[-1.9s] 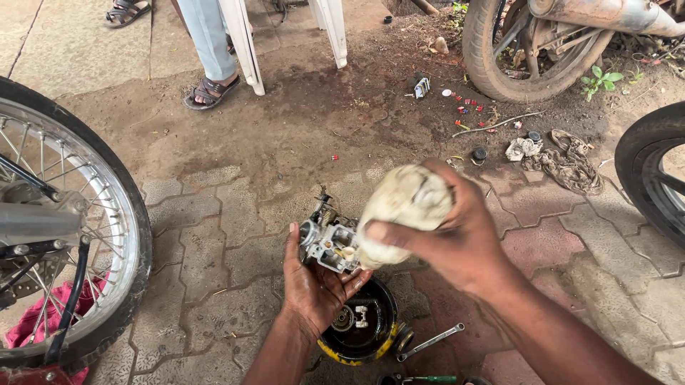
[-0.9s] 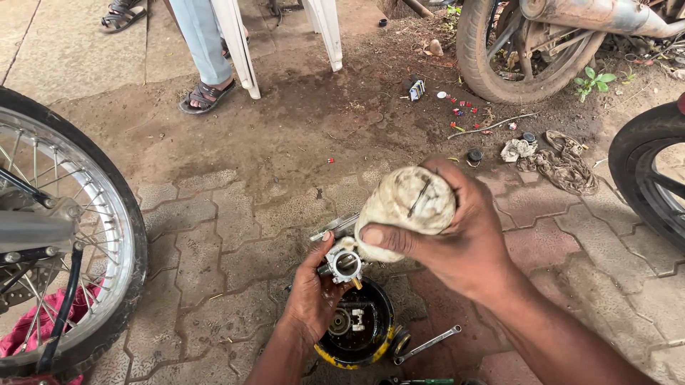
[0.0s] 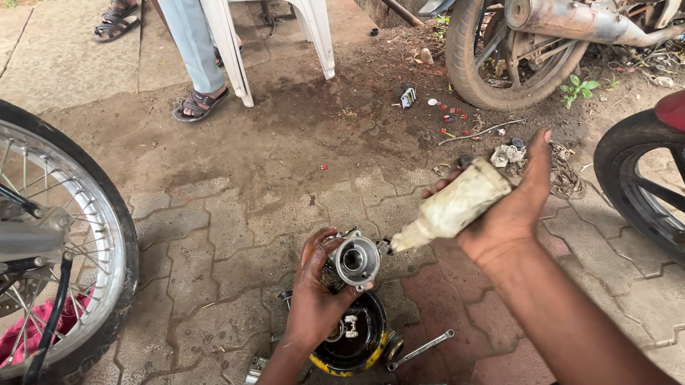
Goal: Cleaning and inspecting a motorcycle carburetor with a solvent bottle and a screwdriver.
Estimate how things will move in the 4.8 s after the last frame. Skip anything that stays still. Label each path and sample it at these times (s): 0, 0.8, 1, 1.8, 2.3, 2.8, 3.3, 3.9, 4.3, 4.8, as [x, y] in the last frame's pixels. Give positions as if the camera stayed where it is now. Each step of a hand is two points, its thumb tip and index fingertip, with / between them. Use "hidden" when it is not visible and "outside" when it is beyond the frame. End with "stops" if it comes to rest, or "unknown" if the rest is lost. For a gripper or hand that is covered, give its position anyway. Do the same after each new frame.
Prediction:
silver carburetor body: [352, 262] [360, 265] [362, 265] [357, 262] [354, 251] [348, 245] [344, 257] [363, 281] [362, 284] [367, 284]
dirty white squeeze bottle: [455, 204] [433, 220] [437, 220] [431, 224] [509, 179] [495, 183] [484, 186] [483, 185] [475, 190] [432, 228]
left hand: [371, 288]/[346, 241] [368, 293]/[356, 246] [367, 293]/[357, 246] [372, 288]/[351, 241] [347, 285]/[370, 263] [353, 283]/[346, 243] [335, 264]/[318, 240] [369, 305]/[352, 253] [374, 306]/[352, 254] [380, 315]/[359, 257]
right hand: [545, 136]/[467, 159] [536, 146]/[419, 208] [544, 144]/[422, 203] [542, 149]/[423, 208] [579, 158]/[503, 145] [567, 126]/[495, 141] [544, 124]/[483, 143] [513, 135]/[484, 146] [499, 149]/[479, 157] [427, 265]/[423, 180]

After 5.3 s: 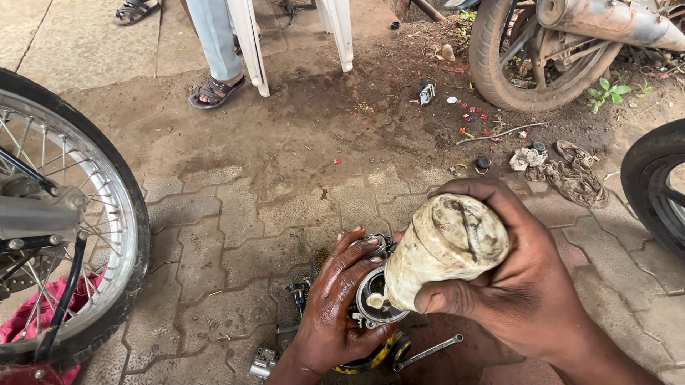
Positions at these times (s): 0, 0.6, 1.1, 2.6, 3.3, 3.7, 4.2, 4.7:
silver carburetor body: [377, 287] [371, 273] [360, 295] [344, 266] [344, 265] [347, 250] [359, 277] [347, 261]
dirty white squeeze bottle: [443, 250] [515, 202] [508, 204] [460, 238] [452, 241] [490, 212] [529, 235] [490, 330]
left hand: [398, 317]/[381, 259] [381, 296]/[356, 242] [341, 260]/[365, 277] [311, 236]/[365, 263] [310, 236]/[364, 262] [356, 253]/[343, 243] [393, 312]/[332, 250] [354, 266]/[335, 257]
right hand: [427, 298]/[438, 202] [533, 161]/[497, 171] [513, 165]/[490, 177] [421, 272]/[465, 220] [410, 276]/[455, 226] [487, 176]/[481, 178] [531, 192]/[510, 206] [505, 336]/[498, 317]

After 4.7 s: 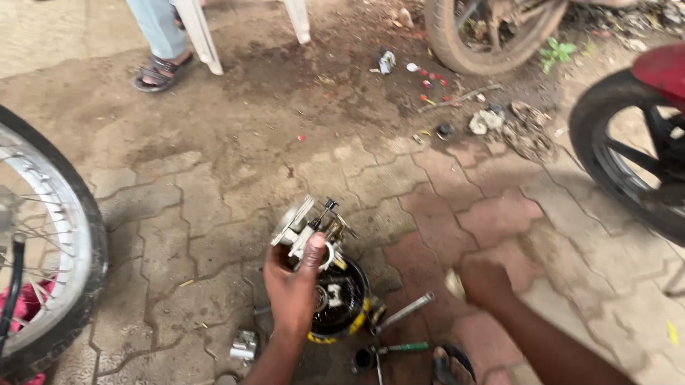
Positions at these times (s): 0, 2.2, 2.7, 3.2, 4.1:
silver carburetor body: [312, 234] [291, 237] [281, 252] [285, 255] [295, 248]
dirty white squeeze bottle: [456, 284] [473, 364] hidden hidden hidden
left hand: [319, 238]/[302, 231] [208, 222]/[320, 218] [197, 227]/[310, 233] [205, 229]/[314, 234] [218, 225]/[322, 230]

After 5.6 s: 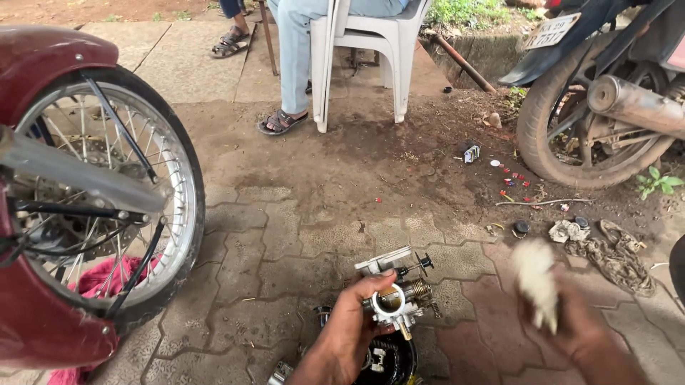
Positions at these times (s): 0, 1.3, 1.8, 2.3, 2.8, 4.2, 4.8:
dirty white squeeze bottle: [536, 280] [549, 291] [552, 285] [538, 288] [552, 274] [523, 275] [514, 278]
left hand: [390, 276]/[393, 281] [400, 293]/[364, 274] [406, 304]/[376, 275] [410, 298]/[376, 266] [419, 312]/[391, 266] [415, 325]/[401, 265] [413, 324]/[400, 267]
right hand: [560, 274]/[538, 266] [518, 314]/[557, 264] [519, 304]/[562, 251] [504, 308]/[552, 252] [520, 289]/[562, 248] [484, 293]/[526, 256] [476, 299]/[517, 256]

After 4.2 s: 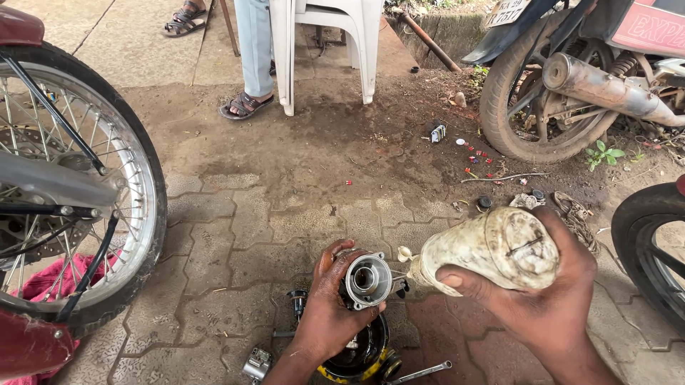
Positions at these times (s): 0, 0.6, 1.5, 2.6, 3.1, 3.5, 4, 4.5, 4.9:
silver carburetor body: [368, 280] [368, 278] [369, 277] [371, 276] [344, 270] [338, 283] [270, 316] [234, 323] [237, 318]
dirty white squeeze bottle: [487, 252] [479, 256] [469, 265] [481, 258] [496, 223] [507, 231] [537, 254] [495, 285] [470, 284]
left hand: [384, 309]/[369, 249] [383, 308]/[368, 250] [385, 311]/[375, 257] [378, 310]/[376, 258] [327, 255]/[324, 255] [304, 251]/[353, 275] [264, 293]/[262, 320] [227, 301]/[192, 339] [236, 295]/[198, 320]
right hand: [448, 274]/[490, 232] [441, 280]/[481, 233] [431, 294]/[468, 239] [446, 284]/[481, 236] [521, 199]/[499, 203] [529, 204]/[507, 211] [560, 222]/[539, 228] [479, 263]/[480, 258] [444, 283]/[460, 256]

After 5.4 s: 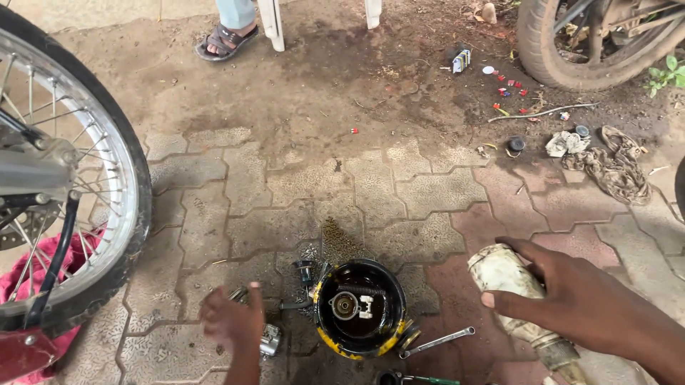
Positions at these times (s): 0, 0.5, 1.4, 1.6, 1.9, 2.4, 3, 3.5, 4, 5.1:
dirty white squeeze bottle: [518, 303] [522, 308] [495, 322] [494, 322] [472, 284] [454, 294] [438, 260] [439, 254] [443, 252] [449, 251]
round metal carburetor cap: [344, 305] [343, 303] [348, 292] [349, 289] [352, 284] [374, 276] [369, 268] [364, 267] [349, 271] [360, 268]
left hand: [258, 288]/[221, 291] [341, 321]/[333, 287] [333, 304]/[352, 286] [331, 302]/[352, 285] [366, 319]/[361, 276] [369, 280]/[383, 263] [365, 277]/[375, 250] [363, 278]/[367, 249] [353, 256]/[359, 257] [357, 248]/[364, 241]
right hand: [483, 300]/[503, 255] [484, 301]/[504, 251] [468, 318]/[495, 261] [465, 318]/[498, 260] [457, 280]/[467, 254] [427, 309]/[453, 277] [414, 271]/[439, 245] [415, 263]/[442, 235] [439, 250]/[448, 234] [459, 242]/[465, 233]

